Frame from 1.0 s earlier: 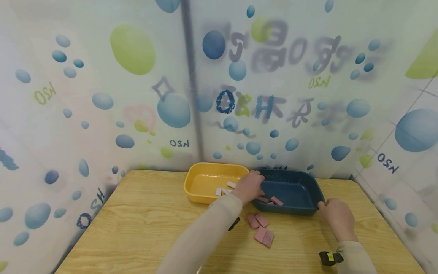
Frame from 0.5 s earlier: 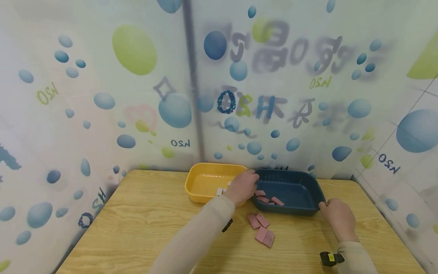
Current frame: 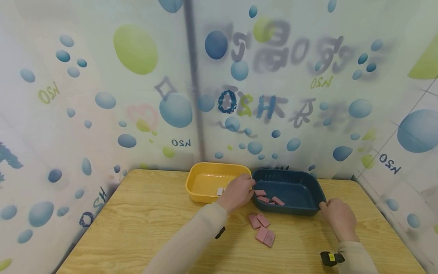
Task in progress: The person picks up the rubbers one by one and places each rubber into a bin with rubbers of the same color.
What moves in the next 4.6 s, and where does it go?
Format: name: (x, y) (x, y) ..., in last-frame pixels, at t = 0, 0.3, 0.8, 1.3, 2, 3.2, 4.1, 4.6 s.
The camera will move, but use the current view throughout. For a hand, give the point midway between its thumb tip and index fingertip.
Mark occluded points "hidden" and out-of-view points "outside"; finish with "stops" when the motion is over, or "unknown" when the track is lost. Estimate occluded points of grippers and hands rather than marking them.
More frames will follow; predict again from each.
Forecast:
left hand: (251, 189) (249, 193) (246, 198) (245, 201) (249, 208) (251, 220) stops

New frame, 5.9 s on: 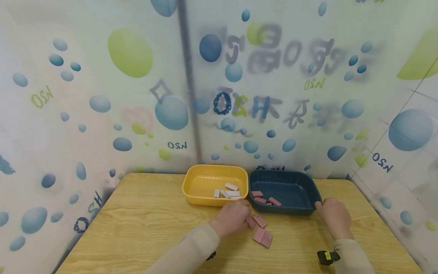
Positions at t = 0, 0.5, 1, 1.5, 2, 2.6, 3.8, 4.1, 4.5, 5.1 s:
pink eraser: (251, 221) (253, 215) (255, 208) (258, 204) (260, 200) (263, 199) (268, 198) (265, 199) (260, 200) (260, 200)
left hand: (244, 218) (246, 214) (248, 208) (254, 201) (253, 200) (255, 199) (262, 197) (262, 198) (260, 195) (256, 197)

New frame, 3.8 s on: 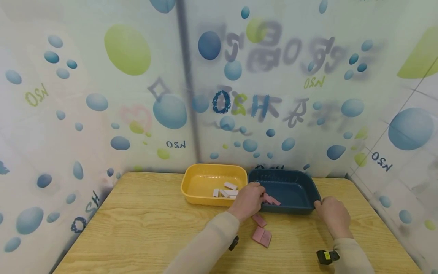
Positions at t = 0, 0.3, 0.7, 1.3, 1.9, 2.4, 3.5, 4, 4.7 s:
left hand: (261, 197) (261, 197) (259, 195) (255, 196) (251, 204) (252, 211) (253, 219) stops

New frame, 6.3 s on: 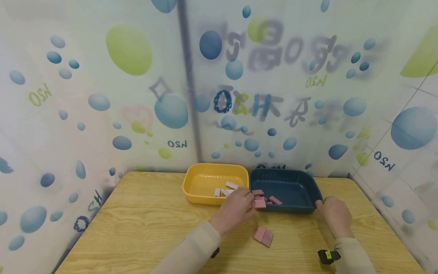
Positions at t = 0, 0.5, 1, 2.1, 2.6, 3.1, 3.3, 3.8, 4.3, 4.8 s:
pink eraser: (260, 203) (260, 198) (259, 196) (268, 194) (270, 190) (270, 189) (269, 188) (268, 189) (266, 192) (266, 192)
left hand: (250, 205) (249, 200) (248, 198) (259, 195) (261, 191) stops

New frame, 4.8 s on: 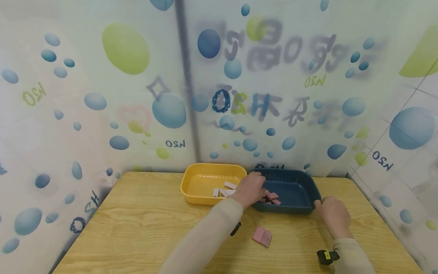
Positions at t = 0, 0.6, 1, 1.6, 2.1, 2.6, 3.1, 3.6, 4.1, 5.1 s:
left hand: (260, 187) (259, 193) (259, 199) (259, 203) (257, 211) (258, 223) (259, 229) (256, 231) (254, 233) (249, 228)

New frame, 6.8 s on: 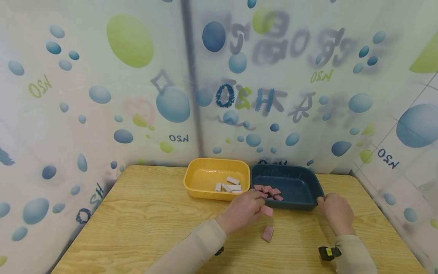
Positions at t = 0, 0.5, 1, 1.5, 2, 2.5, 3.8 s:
pink eraser: (267, 211) (270, 206) (271, 201) (271, 197) (271, 194) (273, 194) (278, 193)
left hand: (263, 211) (265, 204) (265, 201) (265, 196) (265, 195) (268, 194) (271, 191)

